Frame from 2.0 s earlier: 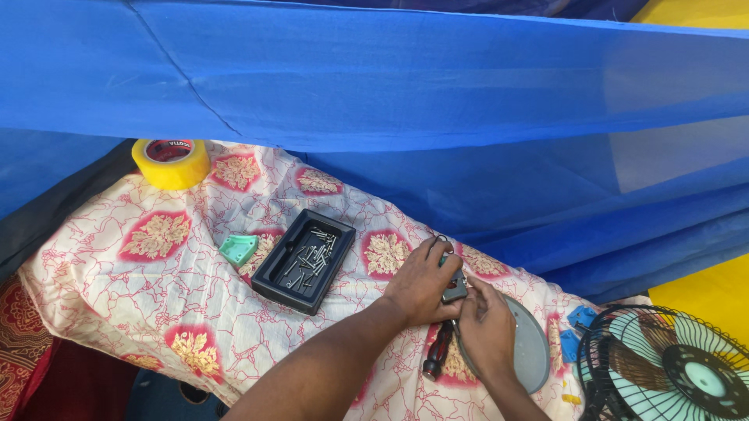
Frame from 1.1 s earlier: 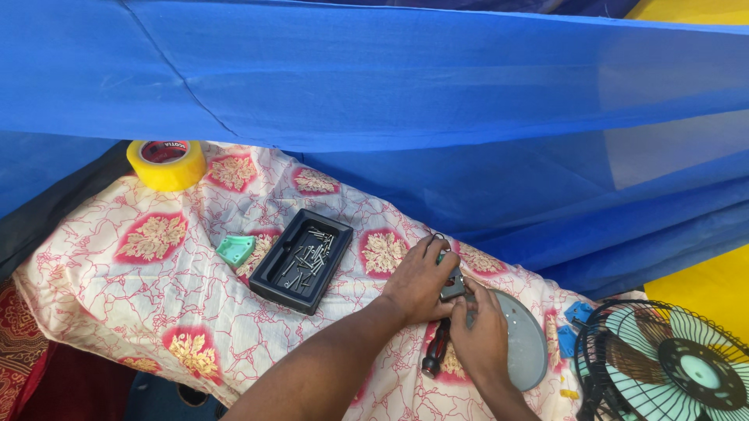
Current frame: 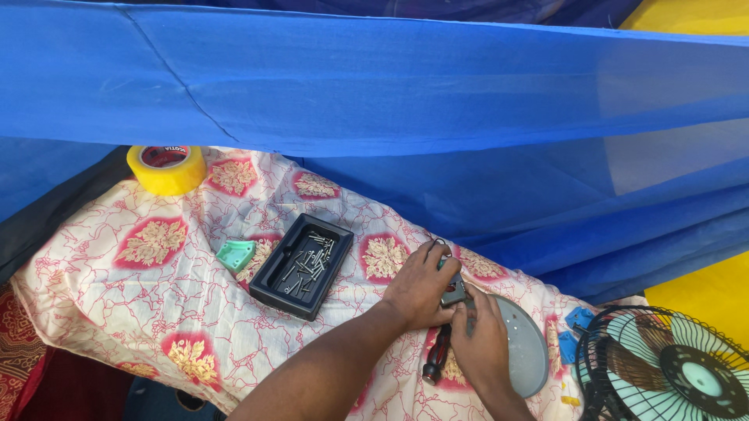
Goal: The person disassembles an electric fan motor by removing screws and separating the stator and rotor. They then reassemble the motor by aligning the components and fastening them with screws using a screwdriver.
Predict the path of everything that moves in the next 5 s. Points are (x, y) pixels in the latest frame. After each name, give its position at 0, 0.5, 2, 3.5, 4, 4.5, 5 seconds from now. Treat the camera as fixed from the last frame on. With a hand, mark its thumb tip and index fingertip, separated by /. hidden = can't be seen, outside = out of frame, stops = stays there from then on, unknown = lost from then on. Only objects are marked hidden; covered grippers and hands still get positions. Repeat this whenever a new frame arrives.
metal fan motor with wires: (452, 288) (452, 288) (450, 289) (437, 290) (428, 297) stops
left hand: (458, 310)/(456, 264) (458, 310)/(456, 262) (456, 310)/(455, 266) (447, 310)/(441, 268) (434, 329)/(443, 289) (420, 310)/(441, 296) (421, 309)/(438, 269)
right hand: (459, 306)/(467, 284) (460, 307)/(468, 284) (466, 293)/(467, 288) (461, 302)/(470, 293) (455, 325)/(467, 301) (471, 319)/(479, 302) (421, 343)/(450, 350)

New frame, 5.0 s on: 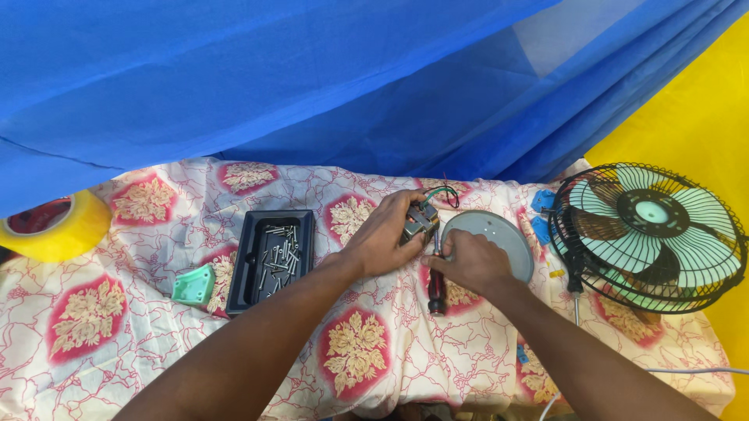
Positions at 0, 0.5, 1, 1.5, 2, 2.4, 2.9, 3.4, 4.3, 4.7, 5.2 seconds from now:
screwdriver with red and black handle: (437, 281) (449, 284) (422, 268) (456, 243) (483, 252) (475, 245) (478, 243) (480, 238) (482, 242) (481, 235) (478, 234)
left hand: (421, 237)/(420, 195) (408, 236)/(426, 198) (421, 242)/(407, 188) (415, 241)/(415, 193) (412, 244)/(414, 197) (417, 244)/(415, 197) (404, 240)/(418, 195) stops
right hand: (427, 267)/(452, 260) (439, 265)/(457, 256) (412, 273)/(440, 267) (463, 248)/(458, 262) (487, 267)/(486, 256) (478, 259)/(478, 247) (481, 253)/(480, 242) (483, 247)/(487, 239) (480, 250)/(482, 247) (485, 239)/(487, 241) (483, 238)/(483, 244)

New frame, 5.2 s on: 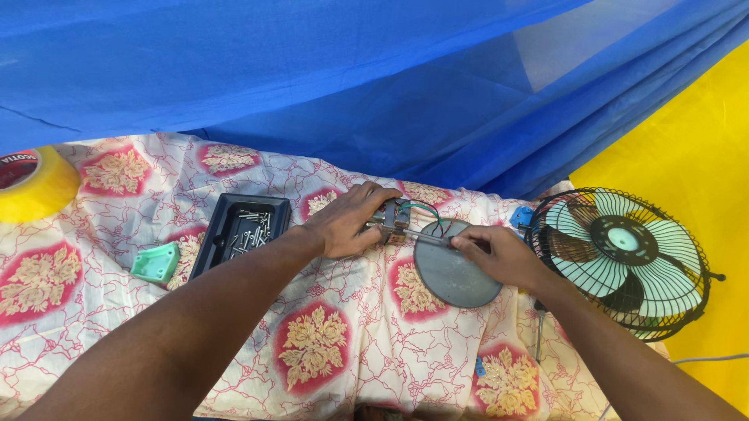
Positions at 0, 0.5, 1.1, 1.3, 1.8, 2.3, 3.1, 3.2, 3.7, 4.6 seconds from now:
screwdriver with red and black handle: (451, 242) (449, 242) (448, 239) (448, 240) (450, 245) (451, 243) (443, 238) (441, 238) (442, 242) (426, 289)
left hand: (377, 236)/(396, 192) (378, 234)/(397, 192) (374, 229)/(393, 191) (376, 234)/(395, 194) (382, 235)/(398, 194) (380, 234)/(397, 192) (387, 237)/(394, 193) (386, 237)/(393, 193) (386, 235)/(391, 190) (404, 202)/(382, 216)
right hand: (455, 246)/(455, 252) (452, 245)/(453, 255) (451, 240)/(460, 254) (451, 252)/(457, 241) (450, 254)/(453, 247) (453, 234)/(457, 257) (447, 242)/(444, 236) (446, 241)/(442, 240) (441, 233)/(444, 257) (422, 303)/(434, 291)

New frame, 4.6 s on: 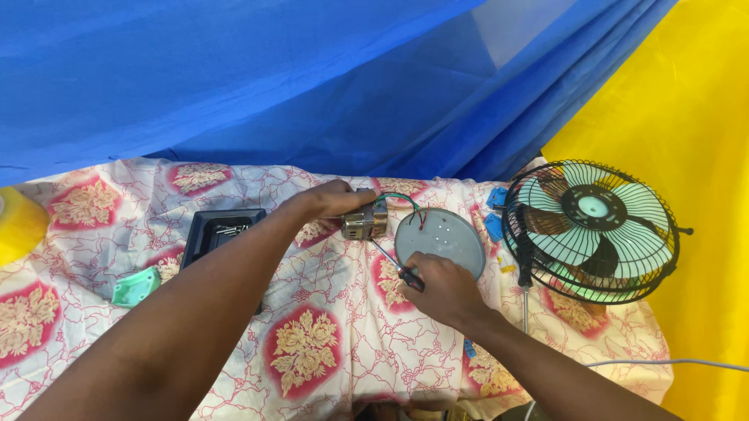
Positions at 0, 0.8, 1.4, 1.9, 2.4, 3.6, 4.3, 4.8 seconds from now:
metal fan motor with wires: (365, 219) (376, 227) (375, 207) (362, 209) (357, 212) (349, 212) stops
screwdriver with red and black handle: (405, 274) (400, 296) stops
left hand: (376, 193)/(357, 209) (382, 246)/(355, 195) (373, 239)/(376, 183) (367, 238)/(357, 172) (340, 230)/(333, 194) (232, 236)/(214, 225) (220, 250)/(229, 238) (213, 237)/(201, 221)
right hand: (403, 288)/(413, 275) (422, 255)/(428, 256) (419, 246)/(422, 240) (365, 214)/(371, 184) (360, 216)/(369, 188) (353, 212)/(365, 187) stops

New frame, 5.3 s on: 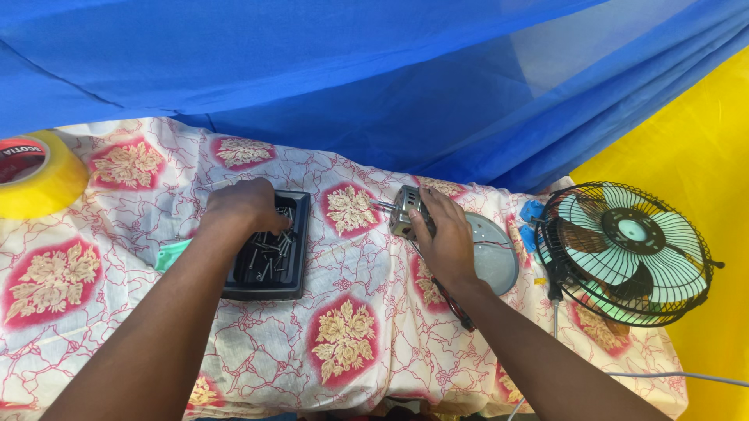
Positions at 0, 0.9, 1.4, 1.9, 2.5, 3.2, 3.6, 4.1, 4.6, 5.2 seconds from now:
metal fan motor with wires: (406, 212) (412, 225) (428, 217) (436, 211) (438, 208) (422, 212) (409, 213) (399, 212) stops
long silver screw: hidden (425, 211) (438, 224) (442, 216) (442, 212) hidden hidden hidden hidden hidden
left hand: (284, 233)/(261, 207) (424, 201)/(419, 205) (418, 235)/(426, 183) (427, 234)/(428, 185) (435, 235)/(423, 184) (418, 219)/(435, 194) (411, 205)/(415, 183) (385, 189)/(389, 170) (391, 182)/(395, 167) (384, 178)/(396, 166)
right hand: (413, 212)/(423, 187) (426, 221)/(434, 204) (447, 234)/(445, 224) (450, 222)/(447, 210) (447, 216)/(445, 205) (400, 241)/(411, 244) (292, 266)/(284, 240) (256, 244)/(259, 230) (250, 236)/(266, 235) (238, 241)/(252, 239)

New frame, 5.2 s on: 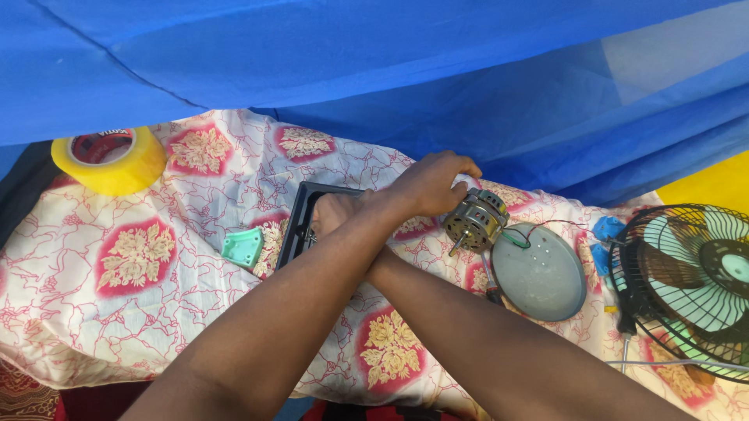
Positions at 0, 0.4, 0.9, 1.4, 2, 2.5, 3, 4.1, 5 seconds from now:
metal fan motor with wires: (475, 220) (475, 220) (484, 222) (491, 233) (510, 226) stops
left hand: (464, 186)/(477, 174) (477, 196)/(491, 176) (494, 227)/(511, 212) (499, 218)/(493, 209) (511, 215)/(501, 203) stops
right hand: (312, 236)/(325, 235) (325, 221)/(332, 217) (458, 260)/(463, 252) (514, 231)/(512, 228) (519, 222)/(519, 222) (518, 225)/(516, 226) (514, 222)/(514, 219) (514, 220)/(509, 217) (532, 245)/(523, 216)

